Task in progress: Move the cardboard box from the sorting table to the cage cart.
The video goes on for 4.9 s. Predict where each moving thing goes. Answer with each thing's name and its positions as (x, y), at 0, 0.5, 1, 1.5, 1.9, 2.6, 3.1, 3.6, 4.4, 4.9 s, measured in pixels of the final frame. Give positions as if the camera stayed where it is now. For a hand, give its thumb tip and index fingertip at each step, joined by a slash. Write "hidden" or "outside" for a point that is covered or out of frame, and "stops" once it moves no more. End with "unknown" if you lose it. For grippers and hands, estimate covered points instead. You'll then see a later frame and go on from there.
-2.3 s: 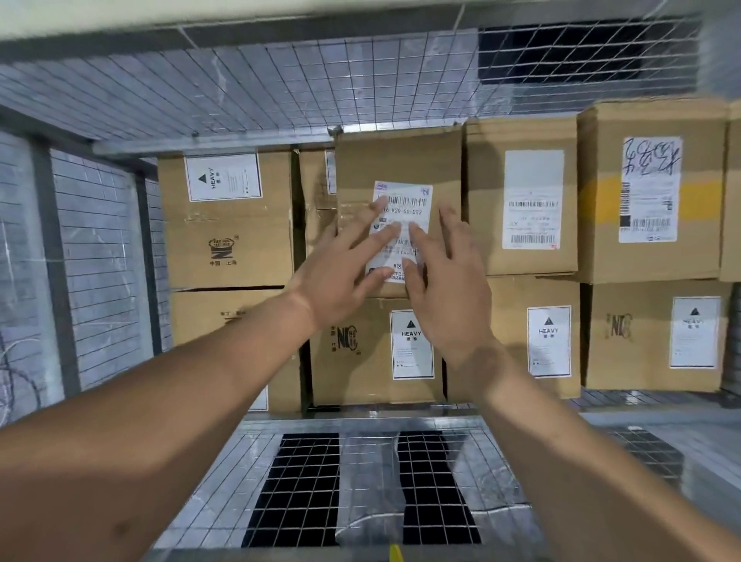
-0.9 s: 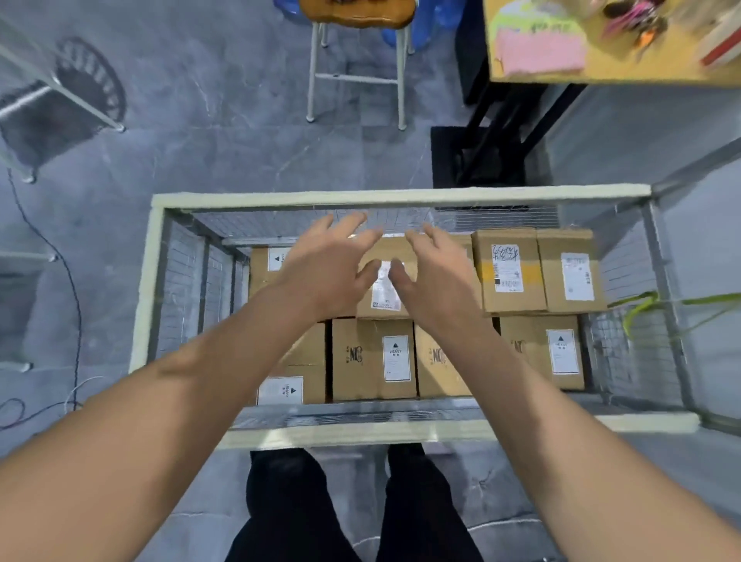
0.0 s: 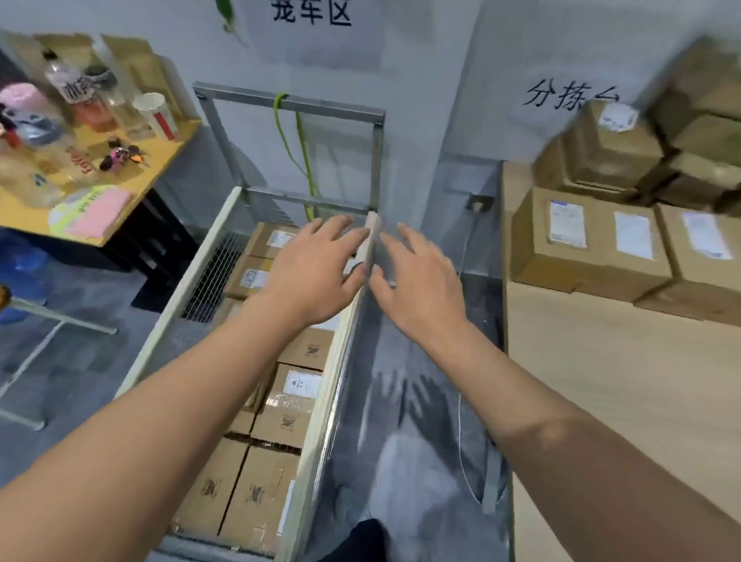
left hand: (364, 266)/(363, 232) (634, 363)/(641, 315) outside outside outside outside outside outside outside outside
right hand: (376, 267)/(386, 235) (644, 373)/(661, 336) outside outside outside outside outside outside outside outside

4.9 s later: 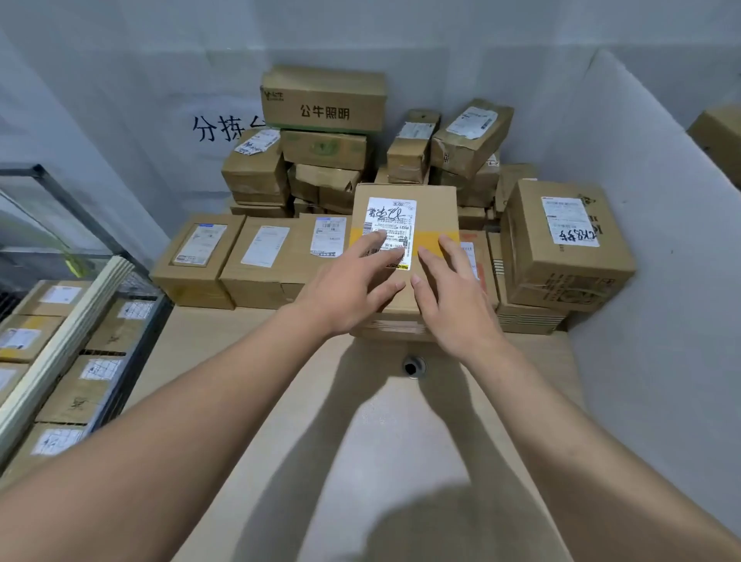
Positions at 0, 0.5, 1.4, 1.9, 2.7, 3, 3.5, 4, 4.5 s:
cardboard box with yellow tape: (404, 251) (188, 301) outside outside outside outside outside outside outside
left hand: (403, 278)/(400, 249) (160, 365)/(163, 311) outside outside outside outside outside outside outside
right hand: (418, 274)/(423, 246) (177, 358)/(193, 309) outside outside outside outside outside outside outside

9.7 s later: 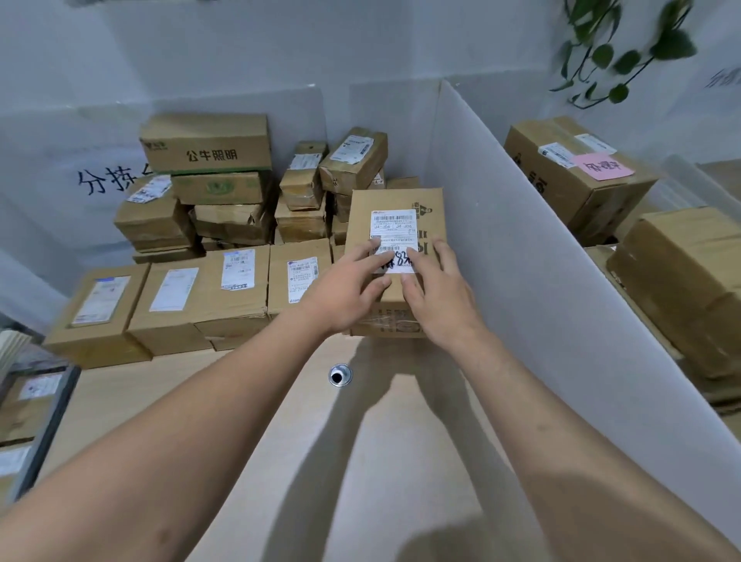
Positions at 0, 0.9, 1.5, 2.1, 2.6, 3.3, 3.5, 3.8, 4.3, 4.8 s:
printed cardboard box with handwritten label: (395, 255) outside outside hidden hidden outside outside outside outside outside
left hand: (387, 276)/(390, 251) outside outside outside outside outside outside outside outside outside
right hand: (406, 274)/(411, 249) outside/(18, 531) outside outside outside outside outside outside outside outside

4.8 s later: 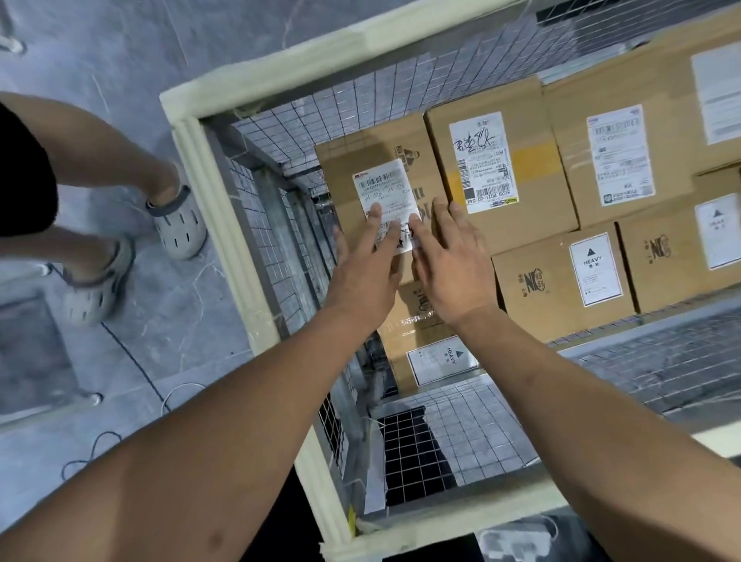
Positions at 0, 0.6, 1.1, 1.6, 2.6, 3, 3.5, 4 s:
printed cardboard box with handwritten label: (383, 197) (396, 227) stops
left hand: (395, 273)/(393, 217) (411, 233)/(415, 177) unknown
right hand: (424, 255)/(420, 219) (441, 256)/(440, 214) outside unknown

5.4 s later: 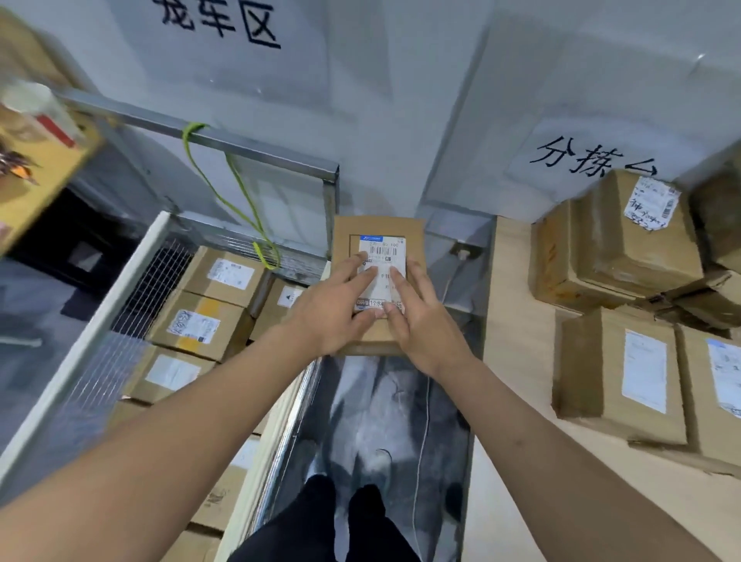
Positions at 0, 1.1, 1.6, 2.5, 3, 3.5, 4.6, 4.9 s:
small cardboard box with blue-marked label: (379, 278) (239, 286) (264, 297) (283, 303) (287, 300) (289, 300) (275, 292) (275, 292)
left hand: (383, 307)/(372, 263) (246, 294)/(222, 279) (272, 302)/(250, 293) (297, 324)/(277, 294) (298, 323)/(279, 300) (305, 321)/(284, 300) (243, 304)/(236, 297) (223, 295)/(220, 269)
right hand: (390, 304)/(396, 271) (253, 291)/(242, 275) (266, 288)/(256, 276) (301, 301)/(265, 293) (301, 300)/(266, 287) (300, 296)/(266, 284) (250, 302)/(251, 286) (246, 299)/(250, 274)

